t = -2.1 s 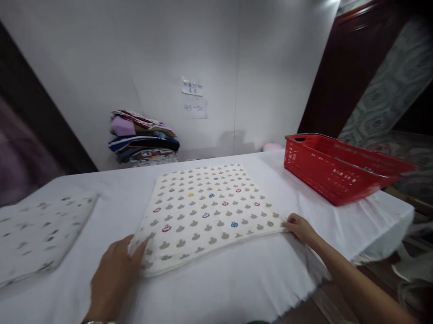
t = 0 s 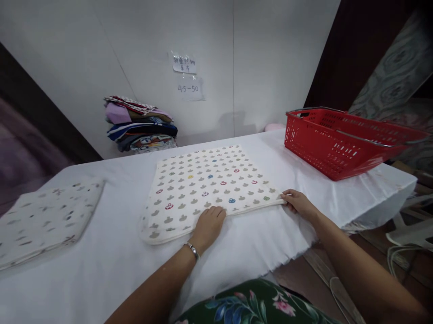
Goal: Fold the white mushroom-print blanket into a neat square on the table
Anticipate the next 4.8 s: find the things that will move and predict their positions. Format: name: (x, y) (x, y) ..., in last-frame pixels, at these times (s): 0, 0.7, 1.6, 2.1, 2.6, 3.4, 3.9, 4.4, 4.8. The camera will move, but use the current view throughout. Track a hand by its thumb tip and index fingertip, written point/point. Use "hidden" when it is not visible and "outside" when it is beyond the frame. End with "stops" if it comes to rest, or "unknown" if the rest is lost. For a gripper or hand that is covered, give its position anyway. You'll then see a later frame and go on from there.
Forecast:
left hand: (220, 217)/(224, 217) (215, 218)/(225, 213) (278, 200)/(278, 200) (278, 199)/(278, 201) (275, 202)/(279, 202) (257, 204)/(261, 205) (259, 209)/(261, 208) (256, 206)/(261, 207) (258, 208)/(263, 209)

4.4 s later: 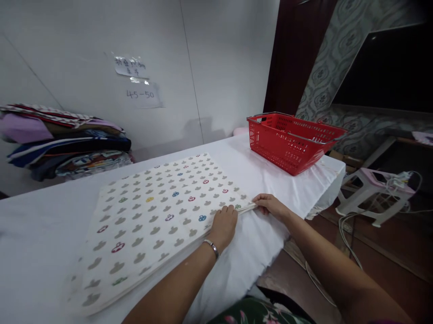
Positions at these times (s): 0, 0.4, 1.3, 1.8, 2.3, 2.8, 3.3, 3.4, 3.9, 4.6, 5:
left hand: (230, 219)/(235, 219) (232, 222)/(238, 220) (233, 220)/(239, 216) (232, 223)/(238, 219) (230, 221)/(237, 213) (227, 222)/(232, 223) (231, 224)/(233, 225) (231, 223)/(233, 223) (229, 223)/(232, 226) (229, 223)/(231, 226) (212, 236)/(214, 236)
right hand: (256, 204)/(254, 203) (257, 205)/(255, 204) (259, 208)/(253, 207) (260, 208)/(255, 207) (244, 219)/(238, 214) (242, 217)/(235, 217) (242, 217)/(235, 216) (242, 218)/(236, 215) (240, 220)/(237, 218) (236, 224)/(233, 216) (236, 221)/(233, 221)

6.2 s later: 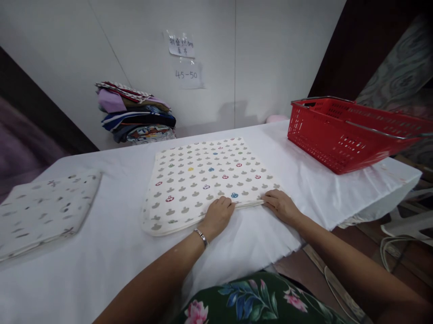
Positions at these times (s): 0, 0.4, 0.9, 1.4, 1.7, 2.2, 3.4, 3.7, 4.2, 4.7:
white mushroom-print blanket: (203, 177) (203, 177) (204, 180) (203, 181) (204, 182) (203, 183) (198, 186) stops
left hand: (231, 207)/(232, 209) (224, 211)/(232, 208) (224, 218)/(234, 215) (223, 217)/(233, 208) (216, 220)/(225, 214) (191, 227)/(199, 225) (143, 241)/(157, 226) (139, 250)/(154, 231) (148, 238)/(156, 234) (150, 246)/(158, 239)
right hand: (265, 202)/(260, 200) (265, 202)/(260, 200) (267, 204)/(263, 202) (240, 212)/(236, 209) (238, 213)/(233, 211) (240, 214)/(232, 213) (206, 226)/(200, 226) stops

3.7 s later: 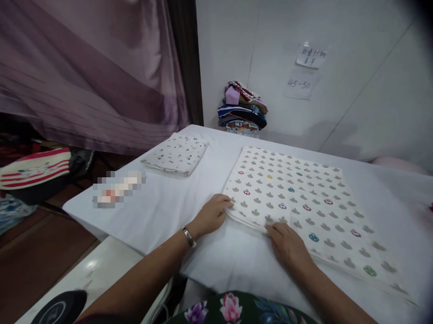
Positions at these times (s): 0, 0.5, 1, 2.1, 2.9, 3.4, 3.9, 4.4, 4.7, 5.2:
left hand: (222, 213)/(236, 207) (232, 209)/(235, 209) (228, 216)/(232, 214) (231, 210)/(232, 210) (228, 214)/(237, 212) (229, 209)/(236, 209) (232, 221)/(237, 213) (229, 213)/(235, 212) (224, 215)/(232, 214) (223, 219)/(231, 216)
right hand: (275, 235)/(266, 228) (275, 236)/(266, 228) (275, 236)/(266, 228) (275, 236)/(266, 228) (275, 236)/(266, 228) (276, 235)/(266, 226) (275, 235)/(265, 227) (276, 235)/(267, 226) (274, 238)/(265, 231) (264, 239)/(255, 231)

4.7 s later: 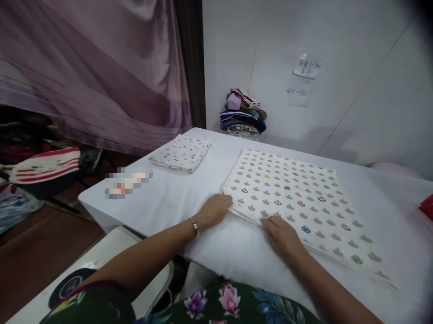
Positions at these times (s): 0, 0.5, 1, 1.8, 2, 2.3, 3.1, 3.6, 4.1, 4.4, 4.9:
left hand: (224, 207)/(231, 206) (223, 211)/(231, 208) (222, 211)/(230, 208) (222, 208)/(226, 203) (222, 207)/(221, 202) (226, 206)/(227, 207) stops
right hand: (270, 228)/(261, 222) (260, 229)/(252, 222) (240, 215)/(237, 214) (233, 208)/(231, 207) (234, 206)/(232, 206) (233, 205)/(232, 205) (232, 204)/(234, 209) (231, 205)/(232, 211) (235, 203)/(234, 206) (231, 207)/(230, 212) (231, 206)/(229, 210)

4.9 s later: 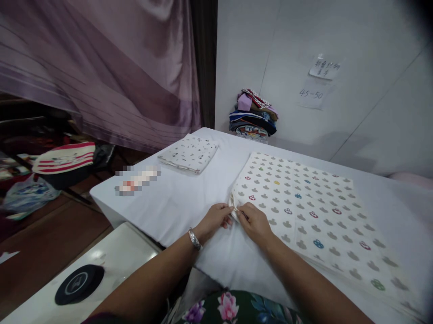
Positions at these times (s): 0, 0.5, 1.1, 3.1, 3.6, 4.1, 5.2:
white mushroom-print blanket: (290, 200) (291, 200) (285, 197) (288, 197) (296, 194) (338, 110) (288, 193)
right hand: (239, 212)/(236, 216) (239, 219)/(235, 223) (241, 187)/(232, 186) (393, 277)/(401, 288) (406, 248)/(399, 239) outside unknown

